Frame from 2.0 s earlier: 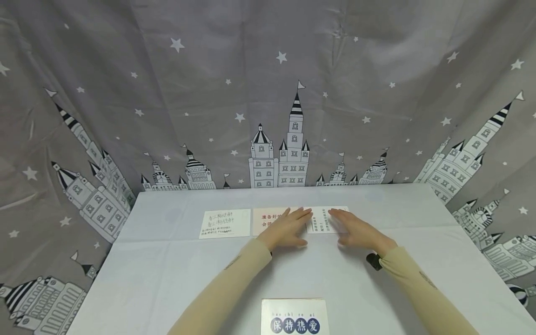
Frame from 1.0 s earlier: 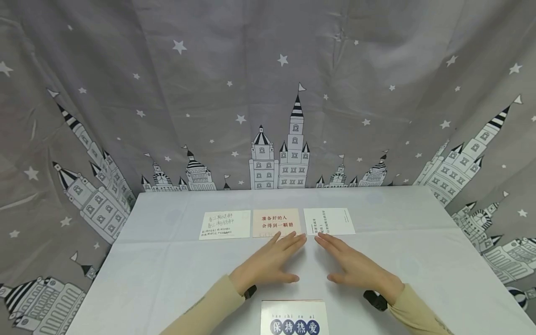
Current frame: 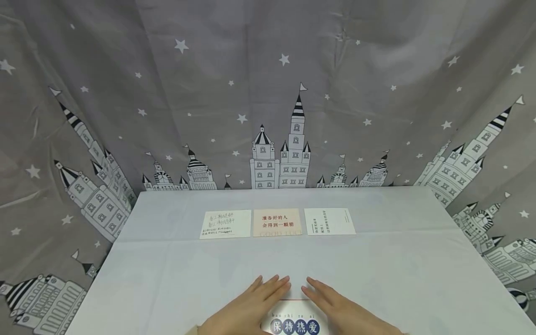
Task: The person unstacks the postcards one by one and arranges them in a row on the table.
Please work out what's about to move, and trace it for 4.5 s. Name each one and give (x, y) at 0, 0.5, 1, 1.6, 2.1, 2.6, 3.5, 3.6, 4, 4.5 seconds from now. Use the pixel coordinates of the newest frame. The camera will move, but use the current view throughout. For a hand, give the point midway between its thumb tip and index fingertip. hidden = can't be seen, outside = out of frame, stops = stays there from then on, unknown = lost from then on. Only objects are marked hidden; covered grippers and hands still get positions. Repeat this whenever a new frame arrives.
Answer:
white postcard with blue circles: (295, 327) (295, 327) (295, 327) (295, 327) (296, 326) (290, 318) (268, 303) (265, 301) (251, 293) (235, 286)
left hand: (278, 311) (274, 320) (275, 324) (275, 322) (276, 324) (269, 320) (244, 305) (241, 303) (227, 296) (212, 290)
right hand: (296, 315) (292, 328) (291, 329) (292, 327) (294, 327) (292, 320) (275, 304) (272, 303) (258, 294) (242, 285)

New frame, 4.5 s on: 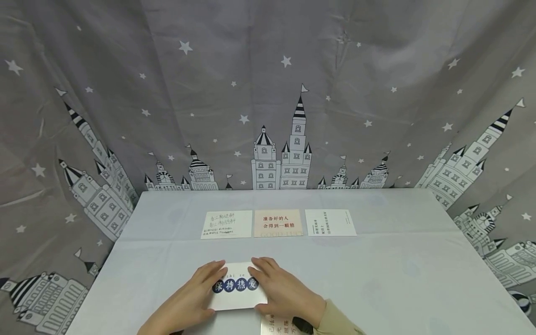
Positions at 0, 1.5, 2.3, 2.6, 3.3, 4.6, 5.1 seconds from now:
white postcard with blue circles: (235, 286) (197, 270) (192, 267) stops
left hand: (212, 289) (173, 273) (169, 269) (170, 269) (174, 269) (206, 267) (228, 281)
right hand: (243, 285) (203, 270) (197, 268) (197, 268) (199, 267) (239, 265) (269, 274)

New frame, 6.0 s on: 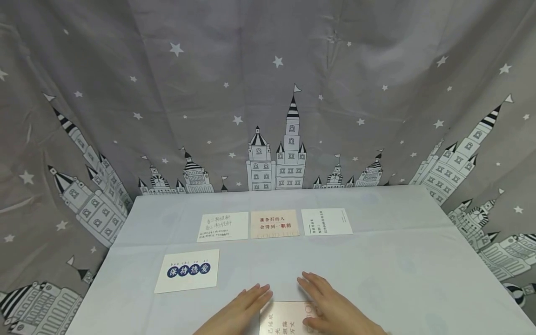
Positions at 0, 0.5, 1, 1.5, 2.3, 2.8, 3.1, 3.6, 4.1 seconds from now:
left hand: (263, 316) (271, 325) (273, 328) (273, 328) (272, 328) (272, 327) (271, 328) (270, 325) (265, 319)
right hand: (291, 298) (292, 320) (290, 322) (289, 325) (291, 327) (292, 327) (291, 326) (292, 325) (289, 319)

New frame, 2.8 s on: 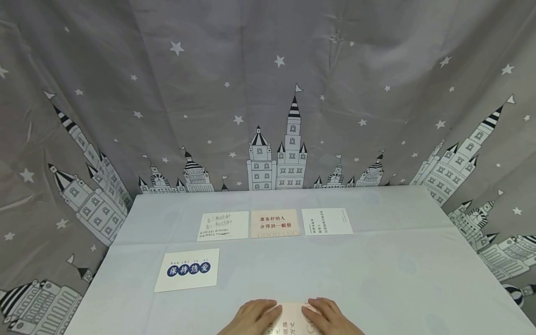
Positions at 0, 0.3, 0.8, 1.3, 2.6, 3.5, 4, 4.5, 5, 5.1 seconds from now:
pink GOOD LUCK postcard: (292, 328) (292, 327) (291, 326) (287, 318) (268, 287) (259, 274) (255, 267) (252, 264) stops
left hand: (272, 327) (271, 327) (270, 325) (265, 318) (240, 289) (233, 275) (230, 269) (225, 264) stops
right hand: (292, 327) (291, 326) (292, 325) (289, 319) (271, 287) (263, 274) (259, 267) (254, 264) stops

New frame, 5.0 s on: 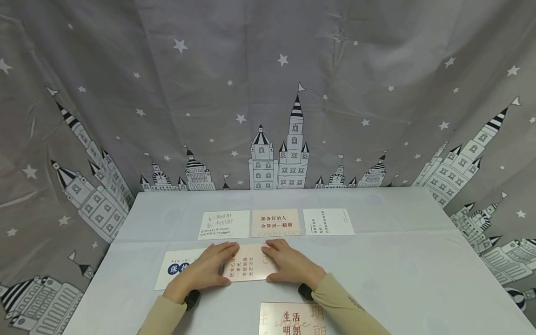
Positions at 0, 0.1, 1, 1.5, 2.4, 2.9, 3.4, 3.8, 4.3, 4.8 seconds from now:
left hand: (225, 263) (225, 263) (229, 263) (240, 270) (253, 293) (266, 311) (269, 318) (273, 324) stops
right hand: (254, 262) (254, 262) (258, 260) (266, 261) (286, 279) (294, 297) (295, 321) (293, 327) (291, 332) (292, 332)

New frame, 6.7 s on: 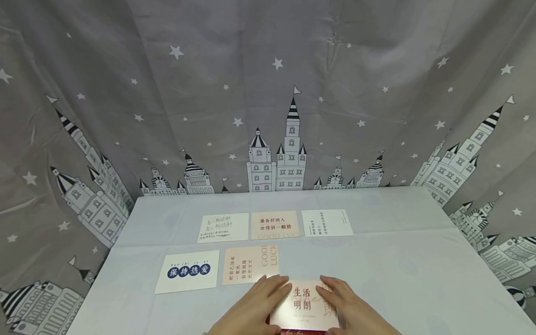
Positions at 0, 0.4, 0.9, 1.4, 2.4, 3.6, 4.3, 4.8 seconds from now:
pink postcard with four large red characters: (302, 303) (306, 293) (310, 280) (312, 270) (311, 261) stops
left hand: (277, 305) (280, 294) (283, 281) (287, 271) (287, 262) (283, 263) (272, 280) (270, 299)
right hand: (306, 306) (313, 297) (315, 283) (318, 272) (318, 262) (317, 262) (315, 265) (312, 274)

